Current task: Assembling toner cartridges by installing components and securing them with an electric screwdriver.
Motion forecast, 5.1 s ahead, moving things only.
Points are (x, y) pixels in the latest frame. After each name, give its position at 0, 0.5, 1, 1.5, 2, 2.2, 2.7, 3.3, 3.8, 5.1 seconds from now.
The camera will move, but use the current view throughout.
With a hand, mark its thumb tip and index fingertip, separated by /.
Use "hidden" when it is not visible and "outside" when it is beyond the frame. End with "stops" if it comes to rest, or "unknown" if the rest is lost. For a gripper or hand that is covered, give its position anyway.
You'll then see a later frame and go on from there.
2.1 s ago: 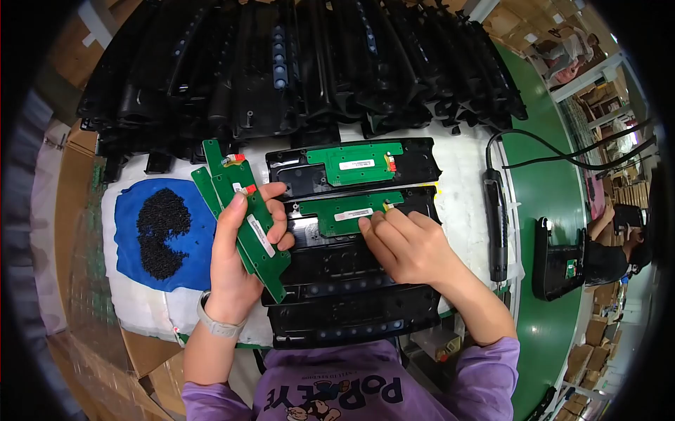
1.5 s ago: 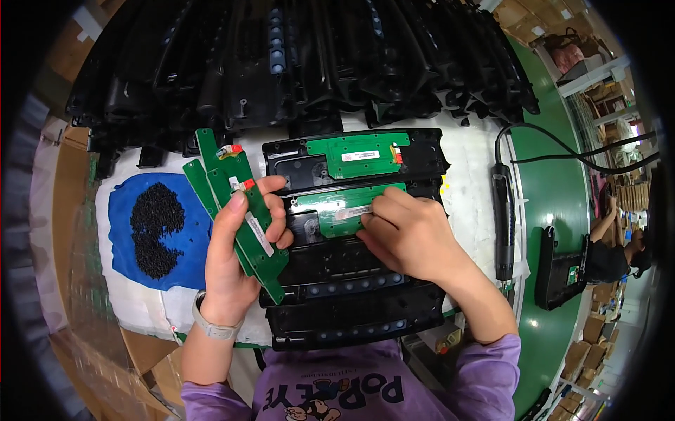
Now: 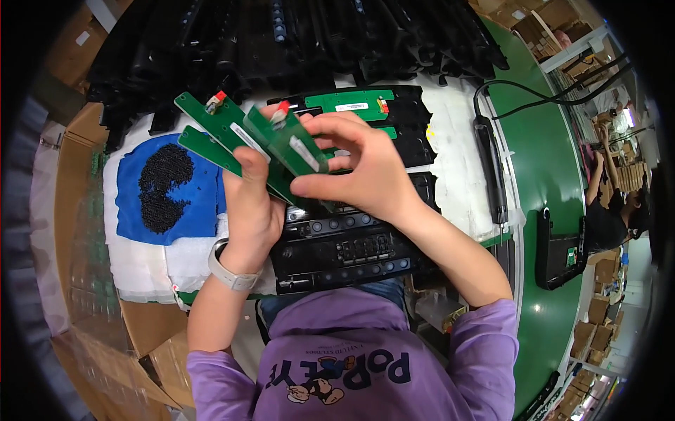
green circuit board: (295, 149) (364, 203) (349, 213) (366, 192) stops
green circuit board: (232, 128) (241, 149) (247, 149) (287, 150) (285, 163) (276, 157) (285, 152) (435, 187) (400, 246) (366, 246)
green circuit board: (214, 153) (211, 153) (219, 150) (252, 115) (233, 145) (226, 153) (214, 154) (218, 144) (238, 152) (254, 159)
left hand: (237, 150)/(277, 110) (222, 129)/(264, 117) (244, 126)/(274, 122) (245, 126)/(324, 137) (251, 140)/(312, 134) (240, 145)/(301, 123) (230, 148)/(263, 120) (214, 125)/(193, 115) (243, 130)/(230, 117) (336, 281)/(347, 255)
right hand: (298, 191)/(301, 130) (374, 192)/(367, 183) (363, 202)/(359, 190) (346, 192)/(339, 157) (326, 174)/(333, 128) (292, 190)/(302, 118) (310, 161)/(310, 145) (462, 191)/(459, 171) (424, 237)/(419, 226) (388, 270)/(394, 246)

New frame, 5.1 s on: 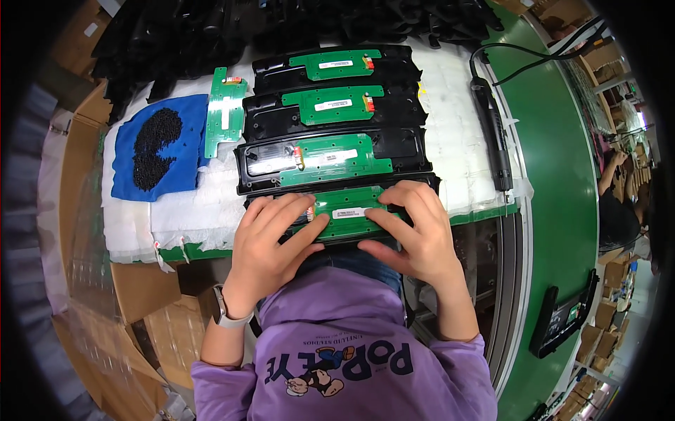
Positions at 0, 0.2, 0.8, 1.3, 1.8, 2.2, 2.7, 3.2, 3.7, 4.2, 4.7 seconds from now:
green circuit board: (348, 213) (357, 208) (355, 200) (357, 201) (362, 198) (365, 200) (371, 199) (370, 199) (370, 199) (366, 201) (374, 202)
left hand: (315, 250)/(324, 219) (322, 243)/(333, 214) (315, 231)/(328, 208) (320, 236)/(332, 212) (327, 233)/(336, 210) (333, 231)/(342, 209) (340, 227)/(346, 207) (339, 228)/(345, 207) (294, 205)/(294, 178) (170, 149)/(159, 140) (161, 135)/(160, 132)
right hand: (374, 243)/(379, 214) (380, 237)/(387, 213) (371, 229)/(383, 207) (370, 230)/(382, 206) (375, 226)/(389, 210) (380, 223)/(393, 210) (385, 218)/(397, 208) (383, 224)/(399, 210) (390, 225)/(402, 206) (385, 227)/(395, 203) (398, 225)/(410, 192)

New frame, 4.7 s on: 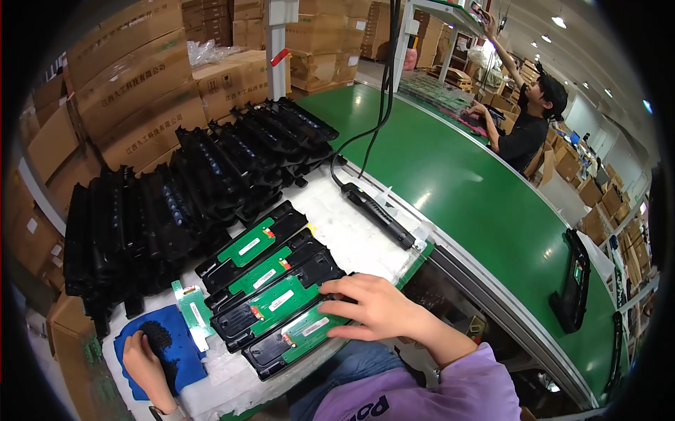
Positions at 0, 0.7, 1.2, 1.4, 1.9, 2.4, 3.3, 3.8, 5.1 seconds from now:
black electric screwdriver: (378, 215) (378, 215) (376, 209) (373, 211) (279, 143) (250, 150) (265, 157) (256, 161) (218, 174)
left hand: (142, 338)/(140, 336) (131, 333)/(134, 328) (150, 309)/(156, 305) (171, 292)/(178, 292) (219, 260)/(228, 261) (215, 282)/(220, 283) (232, 290)/(234, 288) (243, 294)/(241, 294) (198, 271)/(205, 278)
right hand: (335, 331)/(327, 308) (560, 337)/(574, 346) (365, 214)/(377, 206) (364, 214)/(375, 207) (286, 100)/(248, 116) (225, 147)/(216, 150) (244, 159)/(230, 165) (235, 165)/(225, 173) (196, 191)/(197, 180)

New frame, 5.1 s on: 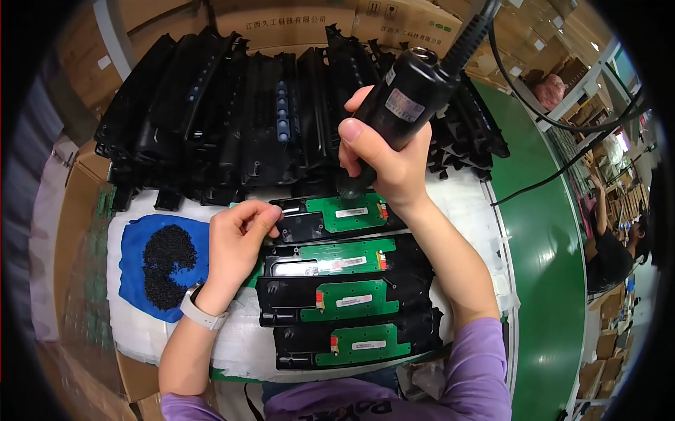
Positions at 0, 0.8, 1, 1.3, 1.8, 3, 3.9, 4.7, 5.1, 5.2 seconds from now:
black electric screwdriver: (392, 121) (358, 112) (362, 114) (467, 131) (474, 167) (395, 144) (361, 158) (472, 176) (465, 170) (460, 169)
left hand: (275, 208)/(277, 218) (281, 207)/(283, 221) (282, 214)/(284, 223) (283, 215)/(291, 222) (310, 247)/(312, 244) (264, 208)/(279, 209) (303, 231)/(303, 237) (306, 242)/(312, 235) (310, 247)/(315, 240) (310, 247)/(317, 241)
right hand: (345, 124)/(349, 106) (320, 113)/(330, 117) (323, 119)/(332, 123) (454, 114)/(417, 86) (522, 141)/(469, 101) (344, 156)/(347, 134) (314, 183)/(326, 167) (516, 142)/(469, 104) (501, 130)/(455, 103) (496, 128)/(451, 101)

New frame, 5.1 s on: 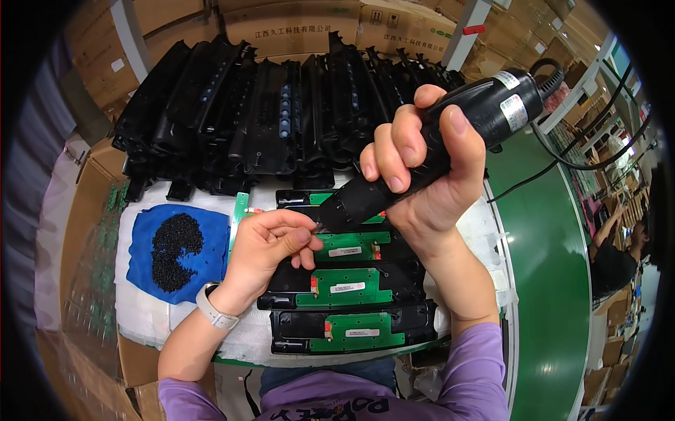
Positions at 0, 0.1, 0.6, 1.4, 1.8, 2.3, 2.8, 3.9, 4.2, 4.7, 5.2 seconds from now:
black electric screwdriver: (435, 145) (431, 146) (413, 145) (407, 137) (382, 129) (373, 131) (361, 130) (436, 151) (428, 150) (416, 118) (403, 118)
left hand: (307, 230)/(313, 225) (307, 230)/(314, 226) (310, 235)/(313, 232) (274, 203)/(289, 213) (286, 225)/(295, 208) (283, 212)/(293, 211) (301, 219)/(309, 223) (308, 227)/(310, 226) (307, 230)/(311, 230) (281, 213)/(289, 209) (289, 212)/(298, 224)
right hand: (465, 108)/(420, 88) (461, 107)/(418, 87) (420, 100)/(393, 99) (411, 91)/(388, 94) (336, 140)/(343, 124) (327, 143)/(336, 128) (320, 143)/(331, 143) (457, 118)/(429, 95) (445, 114)/(419, 102) (382, 115)/(384, 115) (371, 115)/(378, 126)

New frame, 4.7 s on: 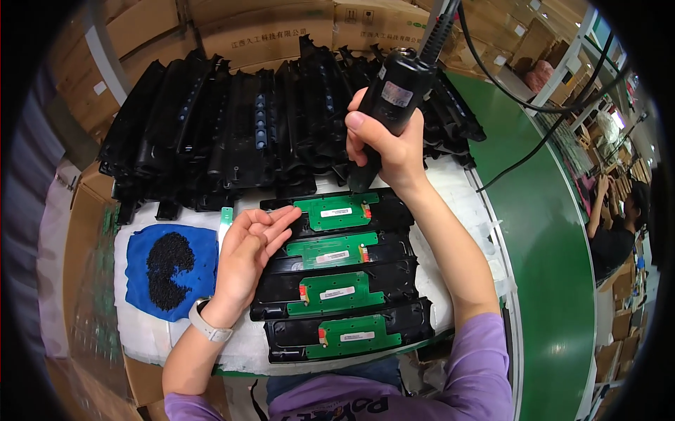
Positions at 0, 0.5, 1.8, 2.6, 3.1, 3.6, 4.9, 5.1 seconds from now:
black electric screwdriver: (387, 116) (374, 117) (417, 158) (381, 119) (372, 122) (375, 131) (372, 137) (367, 139)
left hand: (263, 225)/(271, 220) (271, 223)/(281, 234) (298, 249)/(286, 252) (174, 253)/(161, 253) (166, 264)/(163, 264) (232, 238)/(238, 237) (275, 233)/(277, 231) (273, 236)/(272, 233)
right hand: (350, 117)/(354, 116) (341, 118)/(350, 128) (472, 148)/(400, 122) (352, 116)/(354, 123) (340, 126)/(348, 134) (342, 138)/(344, 130) (337, 144)/(336, 136) (331, 150)/(333, 143)

